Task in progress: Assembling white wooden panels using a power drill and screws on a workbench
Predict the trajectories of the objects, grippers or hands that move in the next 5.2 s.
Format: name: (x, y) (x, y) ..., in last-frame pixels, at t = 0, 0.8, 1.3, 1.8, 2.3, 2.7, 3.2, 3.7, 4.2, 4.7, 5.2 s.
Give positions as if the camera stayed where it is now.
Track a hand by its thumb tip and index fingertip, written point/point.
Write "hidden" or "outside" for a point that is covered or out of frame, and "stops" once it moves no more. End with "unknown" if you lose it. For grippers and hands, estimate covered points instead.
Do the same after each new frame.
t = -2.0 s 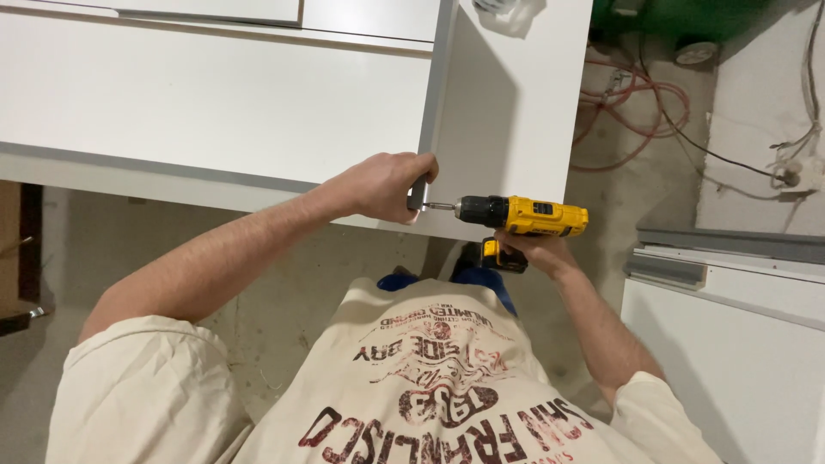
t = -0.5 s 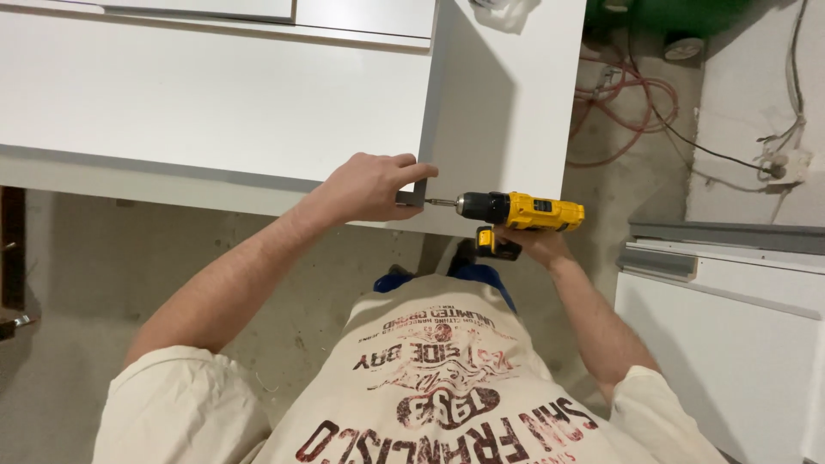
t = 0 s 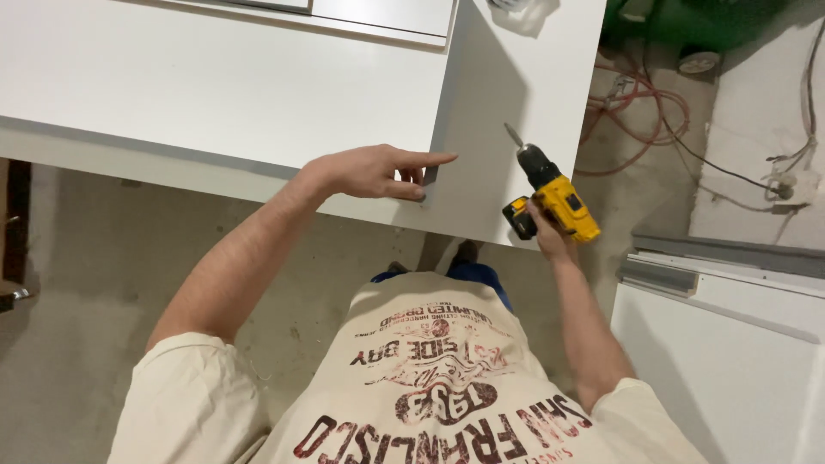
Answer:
yellow and black cordless drill: (552, 200) (528, 165) stops
left hand: (420, 190)/(450, 153) (418, 203)/(410, 189) (416, 206)/(405, 190) (421, 204)/(411, 176) (417, 194)/(398, 171) (417, 193)/(398, 173) (377, 181)/(363, 164) (394, 192)/(362, 165) (366, 196)/(350, 174) (356, 197)/(337, 179) (351, 188)/(336, 180)
right hand: (536, 204)/(528, 196) (441, 234)/(457, 223) (429, 205)/(435, 198) (431, 204)/(434, 200) (426, 207)/(433, 199) (451, 168)/(444, 178) (326, 159)/(323, 107) (423, 190)/(443, 182) (413, 191)/(435, 183) (293, 210)/(323, 125) (414, 184)/(441, 177)

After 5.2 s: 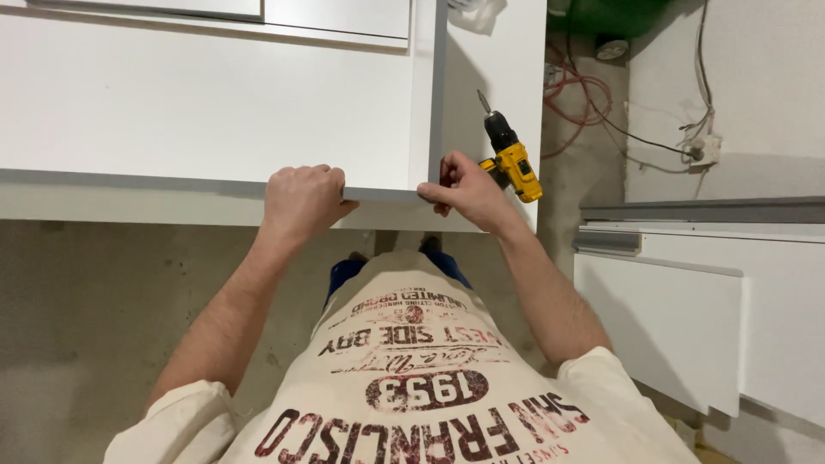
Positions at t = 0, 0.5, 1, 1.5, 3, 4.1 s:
left hand: (347, 206)/(331, 199) (346, 207)/(332, 198) (347, 208)/(331, 198) (412, 213)/(440, 165) (451, 229)/(432, 220) (478, 241)/(475, 226)
right hand: (419, 193)/(440, 183) (423, 203)/(442, 185) (432, 212)/(442, 188) (399, 212)/(413, 199) outside/(496, 2) (499, 215)/(494, 204)

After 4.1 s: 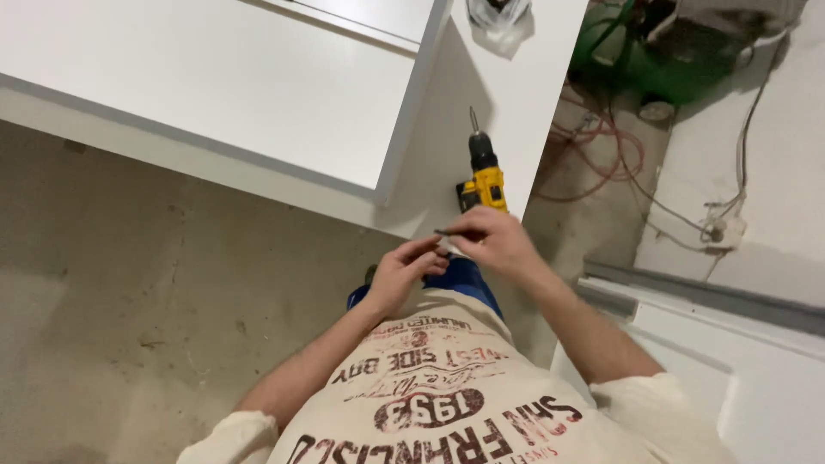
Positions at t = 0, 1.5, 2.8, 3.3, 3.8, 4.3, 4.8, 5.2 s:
yellow and black cordless drill: (486, 180) (490, 267) (478, 248) (475, 242) (472, 240) (469, 238) (466, 237) (462, 239)
small dark screw: (443, 233) (411, 239) (402, 208) stops
left hand: (432, 255)/(436, 240) (405, 240)/(402, 225) (416, 208)/(407, 208) (408, 210)/(395, 211) (410, 233)/(383, 211) stops
right hand: (453, 233)/(449, 220) (469, 277)/(477, 297) (460, 250)/(464, 260) (458, 243)/(454, 246) (457, 242)/(456, 248) (452, 241)/(454, 248) stops

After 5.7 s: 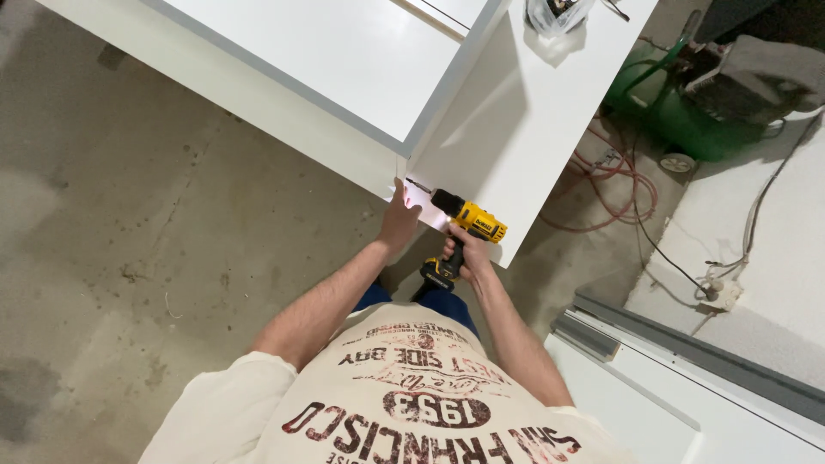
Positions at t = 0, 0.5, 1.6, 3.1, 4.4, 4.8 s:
left hand: (422, 209)/(395, 176) (419, 209)/(395, 178) (421, 210)/(394, 175) (414, 205)/(392, 173) (394, 162)/(375, 135) (394, 161)/(375, 135)

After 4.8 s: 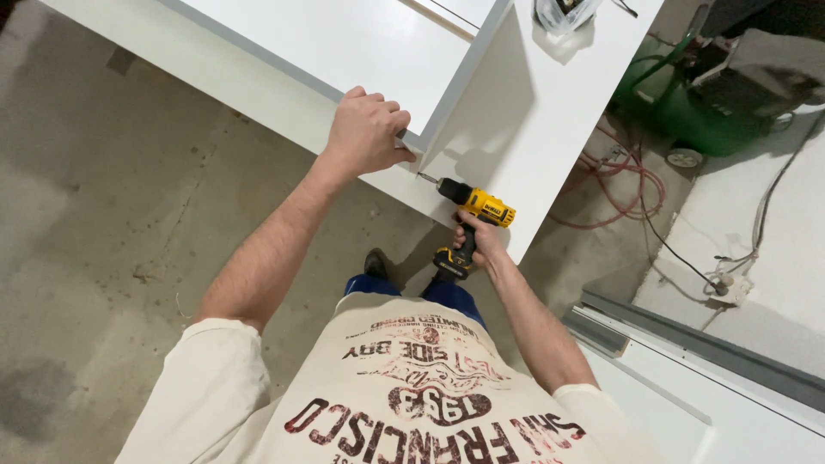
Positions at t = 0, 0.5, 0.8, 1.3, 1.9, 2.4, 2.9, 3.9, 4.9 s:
yellow and black cordless drill: (476, 210) (473, 210) (475, 210) (471, 210) (471, 211) (470, 209) (469, 209) (514, 253) (504, 216)
left hand: (409, 160)/(391, 135) (411, 157)/(394, 123) (415, 203)/(395, 167) (426, 206)/(404, 172) (412, 156)/(388, 106) (413, 158)/(382, 130) (412, 158)/(383, 130) (411, 181)/(390, 176) (408, 147)/(410, 144)
right hand: (458, 210)/(460, 221) (456, 211)/(456, 221) (456, 213)/(457, 222) (455, 214)/(453, 222) (453, 213)/(449, 218) (451, 212)/(453, 222) (450, 213)/(454, 222) (497, 251)/(491, 250) (475, 220)/(484, 237)

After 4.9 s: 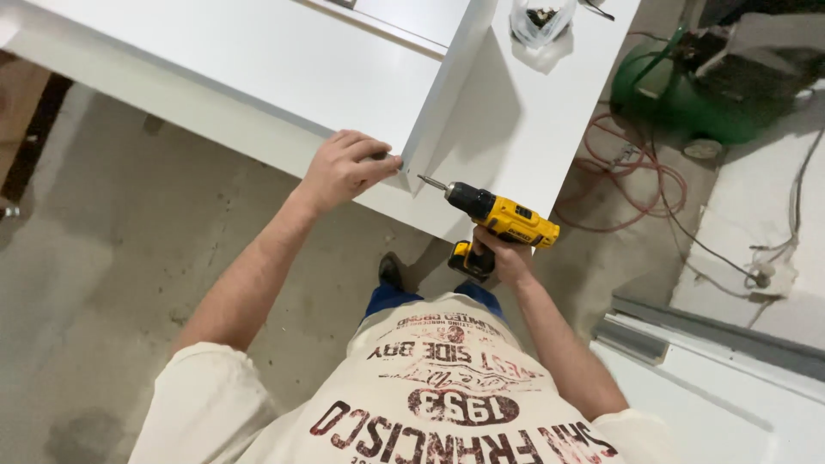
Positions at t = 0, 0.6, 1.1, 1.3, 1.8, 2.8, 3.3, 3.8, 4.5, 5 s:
yellow and black cordless drill: (503, 220) (482, 225) (490, 209) (488, 208) (490, 208) (509, 235) (512, 183) (515, 187) (507, 189) (507, 189)
left hand: (399, 163)/(400, 161) (391, 170)/(414, 150) (391, 174)/(411, 152) (392, 173)/(411, 152) (394, 172)/(414, 150) (412, 175)/(377, 159) (411, 174)/(393, 153) (403, 176)/(390, 158) (335, 235)/(324, 214) (302, 295)/(299, 277)
right hand: (474, 227)/(486, 243) (453, 230)/(462, 251) (460, 219)/(483, 229) (457, 214)/(477, 227) (462, 217)/(484, 215) (487, 239)/(484, 229) (502, 200)/(499, 186) (497, 199)/(517, 193) (400, 204)/(420, 196) (397, 177)/(427, 166)

